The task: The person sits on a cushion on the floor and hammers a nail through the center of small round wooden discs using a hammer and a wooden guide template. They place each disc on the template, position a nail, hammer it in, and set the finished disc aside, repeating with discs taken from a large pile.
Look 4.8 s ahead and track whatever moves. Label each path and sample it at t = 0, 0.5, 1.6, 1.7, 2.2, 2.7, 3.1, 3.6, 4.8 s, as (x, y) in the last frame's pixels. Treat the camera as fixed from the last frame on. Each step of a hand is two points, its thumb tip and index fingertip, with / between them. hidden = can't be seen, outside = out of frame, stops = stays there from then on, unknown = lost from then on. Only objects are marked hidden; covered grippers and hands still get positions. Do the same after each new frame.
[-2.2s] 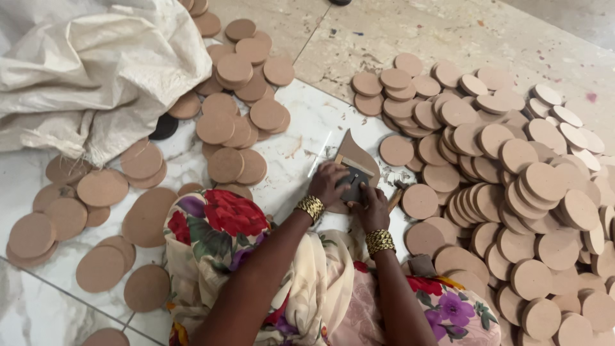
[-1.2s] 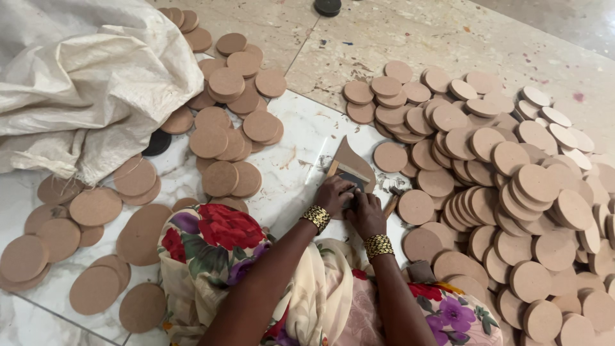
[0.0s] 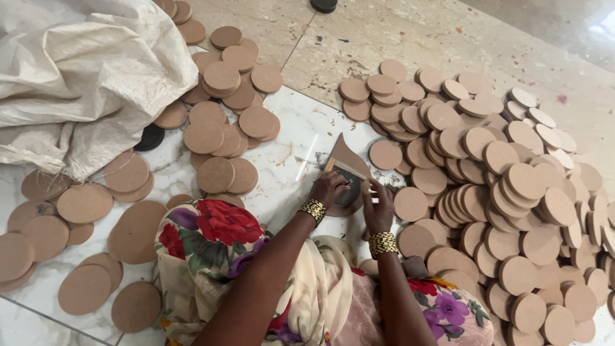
wooden-handled hammer: (377, 207) (377, 207) (384, 207) (383, 207) (377, 198) (365, 194) (401, 184) (379, 188) (381, 209)
left hand: (348, 186)/(345, 181) (343, 185)/(343, 181) (349, 184)/(345, 180) (349, 184)/(345, 180) (349, 184)/(344, 180) (348, 185)/(343, 181) (349, 185)/(344, 181) (349, 184)/(344, 180) (347, 169)/(357, 170)
right hand: (366, 192)/(371, 179) (351, 180)/(352, 180) (380, 208)/(402, 209) (373, 212)/(383, 215) (371, 203)/(371, 204) (369, 210)/(374, 195) (395, 204)/(406, 188) (371, 205)/(375, 185) (351, 199)/(357, 189)

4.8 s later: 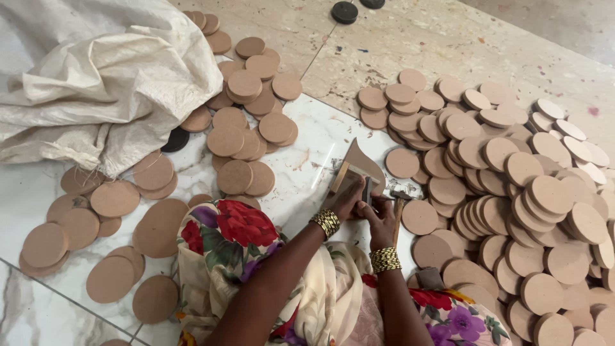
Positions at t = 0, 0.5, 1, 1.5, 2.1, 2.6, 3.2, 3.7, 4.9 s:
black guide disc with nail: (367, 191) (372, 204) (362, 209) stops
round wooden disc: (359, 194) (338, 176) (358, 203) (504, 209) (488, 251) stops
round wooden disc: (259, 179) (259, 179) (259, 179) (259, 179) (259, 179) (260, 178) (260, 179) (328, 154) (340, 170)
left hand: (362, 176)/(372, 177) (322, 154)/(347, 158) (352, 173)/(363, 194) (344, 177)/(345, 179) (330, 188)/(326, 185) (326, 174)/(327, 176) (324, 172)/(324, 174) (326, 175)/(328, 178) (324, 162)/(330, 171)
right hand: (365, 206)/(372, 196) (364, 207)/(377, 200) (374, 202)/(374, 200) (475, 217)/(466, 212) (297, 169)/(298, 164) (251, 174)/(262, 153) (248, 180)/(259, 149) (213, 188)/(205, 175) (364, 164)/(363, 157)

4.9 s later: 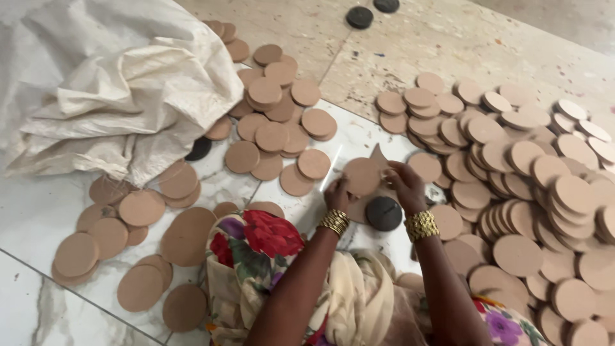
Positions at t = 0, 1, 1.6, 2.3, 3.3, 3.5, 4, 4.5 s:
wooden-handled hammer: (430, 202) (430, 202) (430, 202) (430, 202) (425, 215) stops
black guide disc with nail: (383, 213) (415, 201) (381, 202) (380, 200) (384, 201) (385, 202) (378, 196) (380, 196)
round wooden disc: (362, 176) (378, 200) hidden hidden hidden hidden hidden hidden
left hand: (347, 168)/(352, 176) (362, 185)/(361, 178) (362, 196)/(357, 183) (362, 195)/(360, 179) (393, 199)/(390, 190) (386, 197)/(384, 183) (366, 186)/(366, 167) (390, 191)/(388, 182)
right hand: (389, 170)/(387, 162) (403, 207)/(418, 199) (378, 223)/(397, 191) (378, 221)/(395, 196) (411, 222)/(427, 214) (395, 218)/(408, 203) (382, 217)/(393, 195) (417, 223)/(429, 220)

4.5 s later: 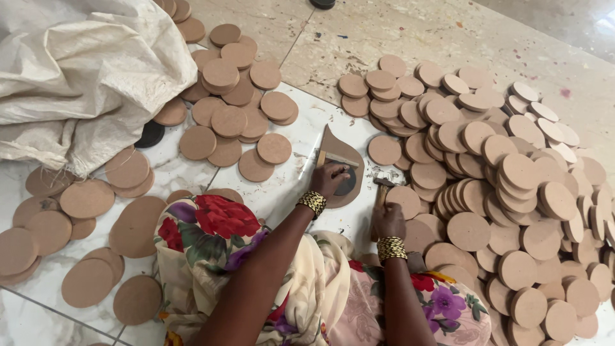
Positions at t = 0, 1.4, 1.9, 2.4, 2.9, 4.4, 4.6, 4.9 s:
wooden-handled hammer: (381, 199) (358, 189) (351, 182) (348, 183) (368, 184) (378, 189) stops
black guide disc with nail: (341, 180) (342, 182) (342, 182) (341, 181) (342, 180) (352, 190) (349, 185) (349, 185)
round wooden disc: hidden hidden hidden hidden hidden (327, 177) (337, 194) (402, 185)
left hand: (350, 174)/(349, 165) (348, 175)/(344, 173) (347, 174)/(345, 173) (348, 175)/(344, 173) (347, 176)/(346, 169) (303, 148)/(342, 161) (331, 162)/(343, 178) (313, 152)/(304, 144)
right hand: (377, 205)/(390, 201) (364, 198)/(369, 176) (366, 201)/(367, 180) (360, 206)/(365, 185) (370, 202)/(380, 184) (357, 188)/(365, 178) (358, 192)/(360, 188) (412, 195)/(416, 192)

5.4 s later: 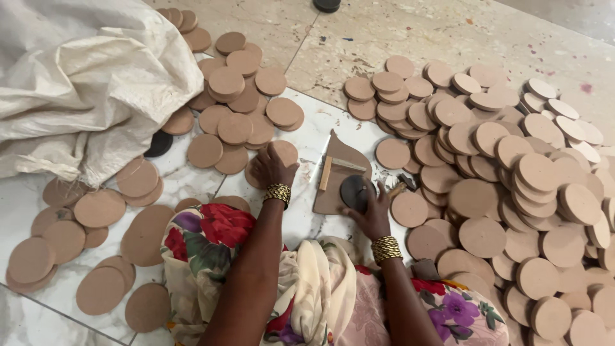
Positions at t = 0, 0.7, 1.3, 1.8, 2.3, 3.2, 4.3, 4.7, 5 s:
wooden-handled hammer: (395, 192) (395, 192) (395, 192) (395, 192) (395, 192) (395, 192) (382, 196) (355, 192) (357, 181)
black guide disc with nail: (357, 193) (397, 190) (348, 187) stops
round wooden disc: (282, 155) (346, 177) (340, 186) hidden hidden hidden hidden hidden hidden
left hand: (299, 164)/(270, 140) (353, 197)/(339, 155) (324, 181)/(325, 163) (330, 186)/(328, 165) (330, 187)/(328, 166) (357, 180)/(352, 176) stops
right hand: (348, 211)/(367, 184) (380, 195)/(401, 190) (339, 205)/(359, 179) (344, 209)/(367, 183) (345, 207)/(367, 181) (344, 204)/(366, 179) (378, 203)/(384, 206) (378, 210)/(384, 202) (385, 204)/(397, 186)

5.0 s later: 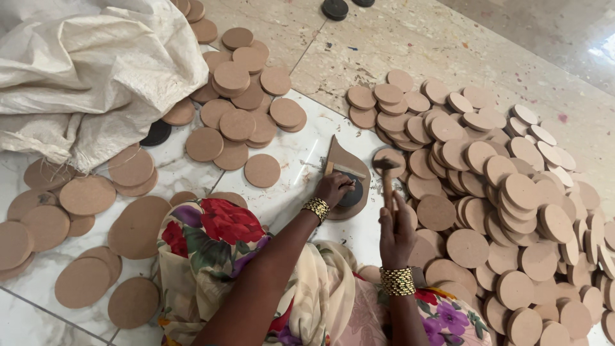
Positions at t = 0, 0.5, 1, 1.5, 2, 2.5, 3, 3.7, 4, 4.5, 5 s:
wooden-handled hammer: (387, 186) (398, 185) (391, 185) (402, 202) (407, 209) stops
black guide disc with nail: (348, 191) (348, 192) (348, 192) (347, 191) (346, 190) (373, 190) (353, 203) (351, 196) (351, 196) (383, 199) (368, 194)
round wooden disc: hidden hidden hidden hidden hidden (343, 186) (346, 191) (515, 225) (550, 273) stops
round wooden disc: (262, 170) (262, 170) (262, 170) (262, 170) (262, 170) (262, 170) (262, 170) (263, 166) (263, 169) (341, 181) (345, 189)
left hand: (354, 186)/(350, 183) (354, 187)/(349, 184) (354, 188)/(350, 184) (347, 180)/(348, 171) (334, 169)/(330, 168) (327, 162)/(350, 166) (323, 155)/(353, 174) (286, 184)/(265, 147) (281, 180)/(273, 152) (347, 202)/(347, 161) (331, 187)/(329, 162)
right hand: (385, 211)/(397, 194) (389, 214)/(401, 197) (383, 213)/(394, 197) (388, 210)/(401, 201) (336, 202)/(353, 187) (375, 198)/(380, 191) (362, 198)/(362, 188) (475, 232)/(468, 222) (378, 204)/(393, 192) (367, 204)/(387, 200) (353, 203)/(373, 192)

